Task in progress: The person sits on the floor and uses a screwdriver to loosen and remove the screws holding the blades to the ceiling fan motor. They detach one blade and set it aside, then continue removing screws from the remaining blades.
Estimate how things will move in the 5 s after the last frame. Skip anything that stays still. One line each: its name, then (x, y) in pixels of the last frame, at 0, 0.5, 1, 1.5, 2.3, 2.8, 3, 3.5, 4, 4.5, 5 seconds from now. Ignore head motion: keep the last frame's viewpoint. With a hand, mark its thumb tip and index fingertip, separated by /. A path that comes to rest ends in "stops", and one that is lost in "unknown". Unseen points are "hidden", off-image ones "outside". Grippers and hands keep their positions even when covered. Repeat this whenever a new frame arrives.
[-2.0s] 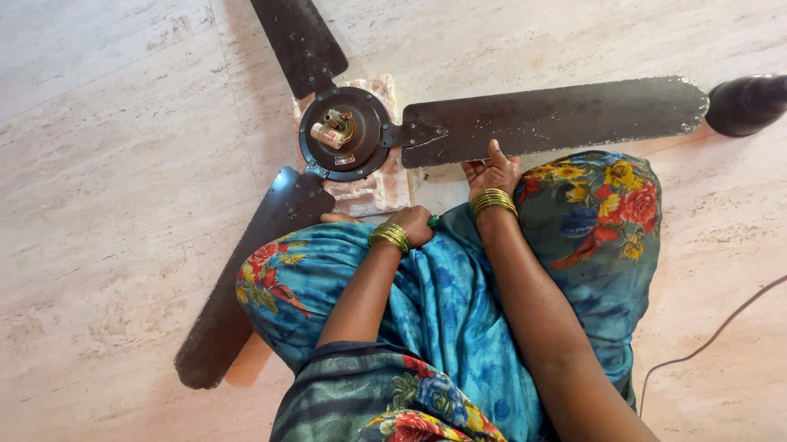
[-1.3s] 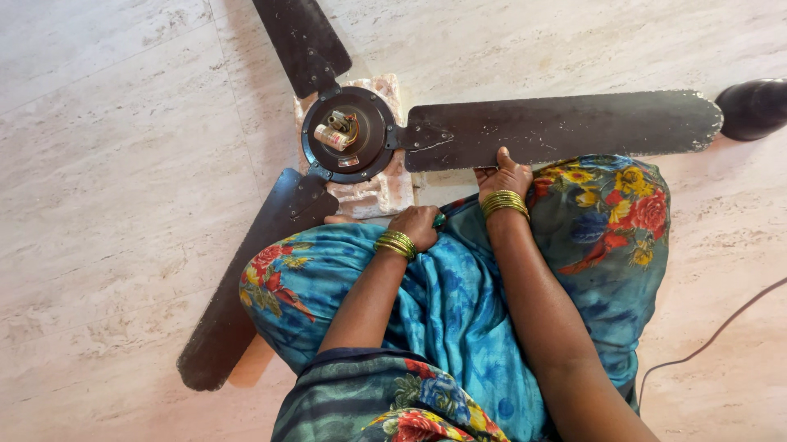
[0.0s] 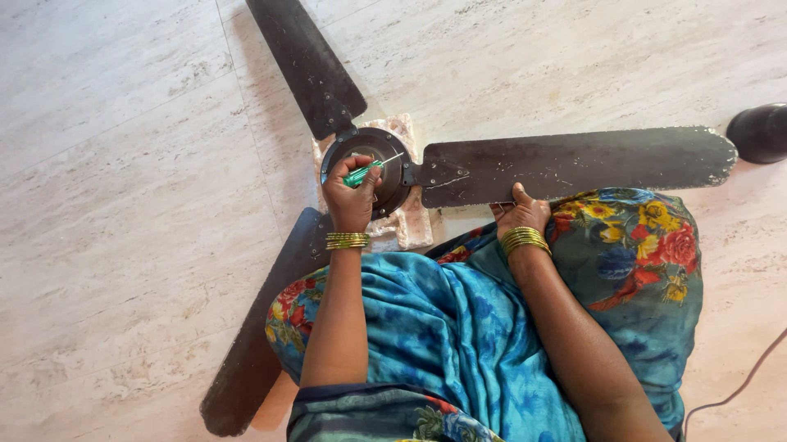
green-handled screwdriver: (368, 172) (371, 160) (378, 162) (383, 164) (393, 161) stops
left hand: (380, 165)/(371, 160) (376, 160)/(365, 143) (383, 163)/(378, 148) (384, 167)/(386, 150) (394, 156)/(394, 131) (387, 157)/(396, 126) (398, 156)/(399, 132) (405, 161)/(399, 139) (394, 153)/(392, 125) (404, 155)/(397, 129) (406, 158)/(396, 135)

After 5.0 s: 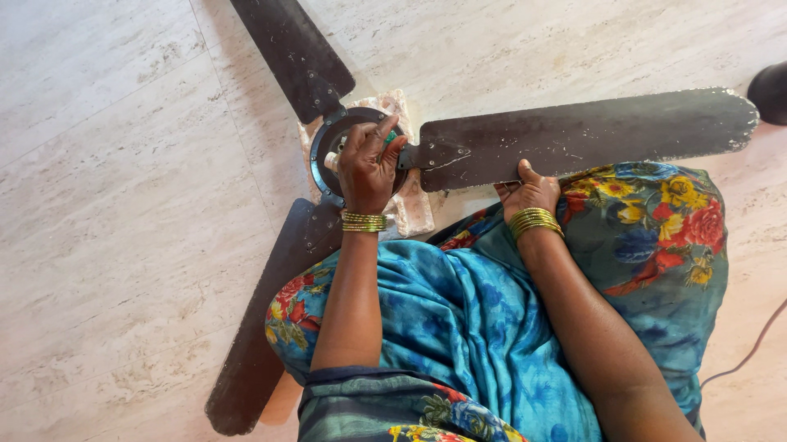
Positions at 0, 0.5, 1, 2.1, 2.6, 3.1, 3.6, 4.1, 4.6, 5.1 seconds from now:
left hand: (407, 139)/(395, 113) (401, 137)/(385, 111) (392, 134)/(387, 103) (403, 135)/(392, 106) (408, 139)/(396, 106) (407, 141)/(388, 104) (404, 139)/(375, 105) (391, 138)/(385, 100) (406, 140)/(392, 107) (410, 145)/(389, 111)

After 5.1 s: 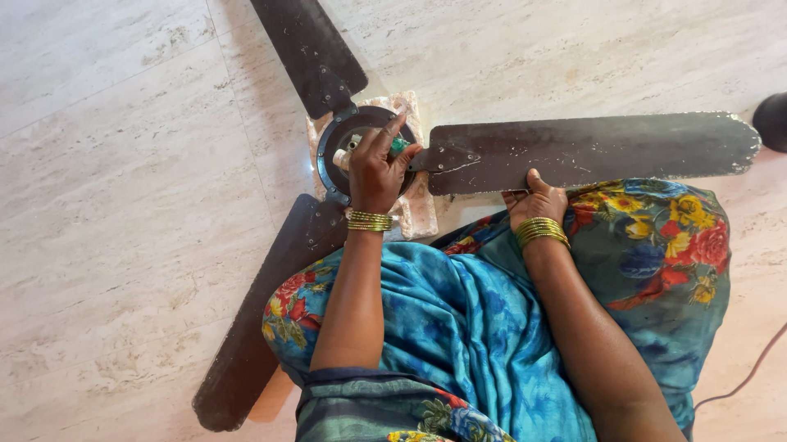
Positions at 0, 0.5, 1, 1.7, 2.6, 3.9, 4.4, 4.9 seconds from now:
green-handled screwdriver: (398, 147) (400, 145) (401, 145) (402, 146) (408, 151) (424, 155) stops
left hand: (421, 149)/(403, 115) (416, 146)/(409, 128) (417, 140)/(402, 102) (405, 144)/(401, 104) (417, 149)/(414, 136) (411, 149)/(411, 148) stops

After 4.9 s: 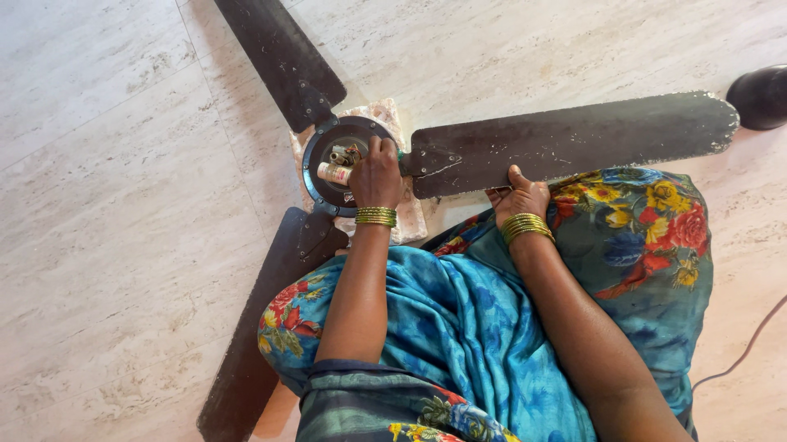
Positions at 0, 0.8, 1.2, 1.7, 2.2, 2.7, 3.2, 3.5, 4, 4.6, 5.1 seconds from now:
dark brown chipped fan blade: (572, 142) (572, 142) (573, 142) (575, 143) (571, 141) (572, 140) (622, 81) (588, 26) (523, 24) (505, 25) (521, 22)
small metal screw: hidden hidden hidden hidden (443, 120) (438, 71) stops
left hand: (387, 153)/(387, 154) (388, 153)/(387, 154) (388, 153)/(387, 153) (388, 158)/(387, 154) (388, 154)/(389, 150) (393, 156)/(393, 144) (389, 154)/(393, 139) stops
right hand: (512, 166)/(519, 165) (511, 164)/(515, 165) (513, 164)/(517, 165) (514, 164)/(517, 163) (513, 162)/(516, 164) (513, 160)/(515, 160) (540, 129)/(555, 123) (596, 36)/(610, 29) (547, 27)/(548, 34) (536, 35)/(548, 29) (460, 73)/(444, 52)

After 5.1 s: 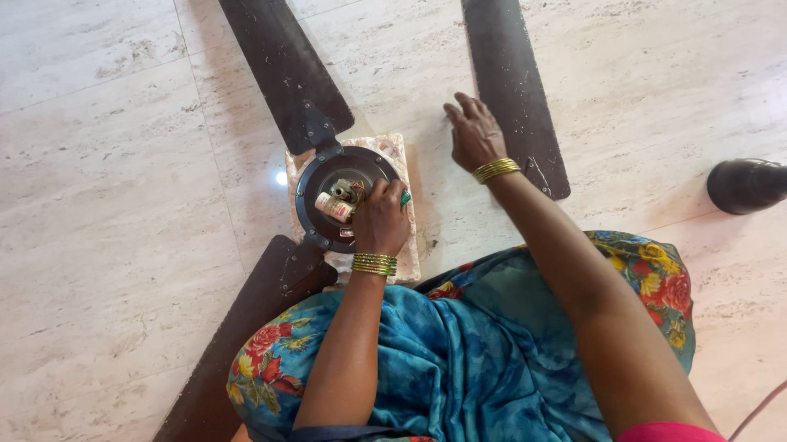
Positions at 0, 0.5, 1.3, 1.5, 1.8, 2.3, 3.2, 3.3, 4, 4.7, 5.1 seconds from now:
green-handled screwdriver: (405, 199) (382, 203) (282, 259) (298, 258) (346, 254) (419, 283) (430, 242) (428, 246) (446, 252) (410, 237) (404, 238)
small metal screw: (448, 118) (428, 191) hidden hidden hidden hidden hidden hidden hidden hidden hidden
left hand: (400, 202)/(403, 188) (381, 205)/(383, 190) (301, 248)/(299, 246) (311, 247)/(317, 254) (360, 258)/(347, 235) (413, 291)/(410, 247) (325, 439)/(290, 441) outside outside outside outside
right hand: (463, 128)/(450, 106) (430, 210)/(432, 196) (445, 247)/(441, 242) (444, 248)/(437, 243) (435, 254)/(434, 238) (418, 283)/(413, 267) (455, 247)/(451, 240) (451, 255)/(448, 246) (443, 264)/(456, 250) (412, 258)/(425, 243) (412, 258)/(423, 245)

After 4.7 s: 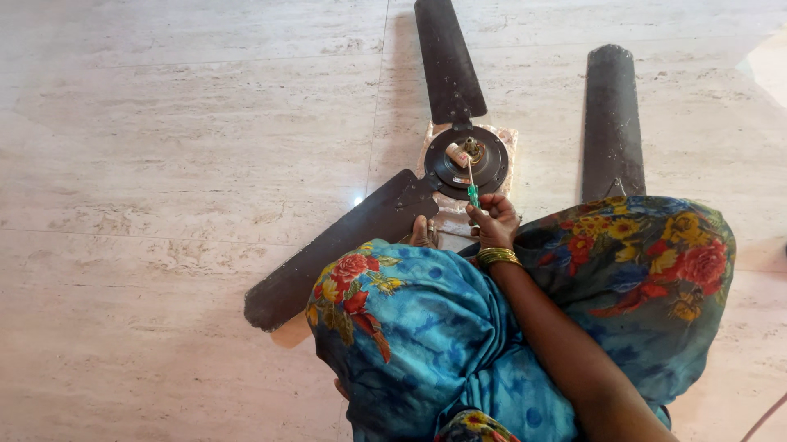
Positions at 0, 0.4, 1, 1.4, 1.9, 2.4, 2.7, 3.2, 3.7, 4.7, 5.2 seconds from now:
green-handled screwdriver: (472, 189) (467, 191) (446, 176) (451, 176) (457, 175) (454, 174) (455, 176) (445, 189) (390, 164) stops
ceiling fan motor with blades: (466, 162) (466, 162) (466, 162) (466, 162) (439, 149) stops
left hand: (364, 362)/(344, 347) (344, 354)/(330, 343) (268, 270)/(263, 261) (359, 215)/(348, 200) (368, 231)/(370, 177) (372, 224)/(372, 173) (367, 216)/(368, 170) (438, 204)/(436, 172) (402, 168)/(391, 154) (392, 166)/(393, 151) (391, 165)/(395, 151)
right hand: (469, 206)/(482, 199) (468, 208)/(480, 202) (453, 182)/(457, 172) (456, 183)/(460, 171) (460, 179)/(465, 170) (456, 180)/(461, 169) (458, 180)/(463, 170) (441, 196)/(447, 181) (443, 199)/(450, 168) (444, 224)/(439, 185) (444, 223)/(439, 184)

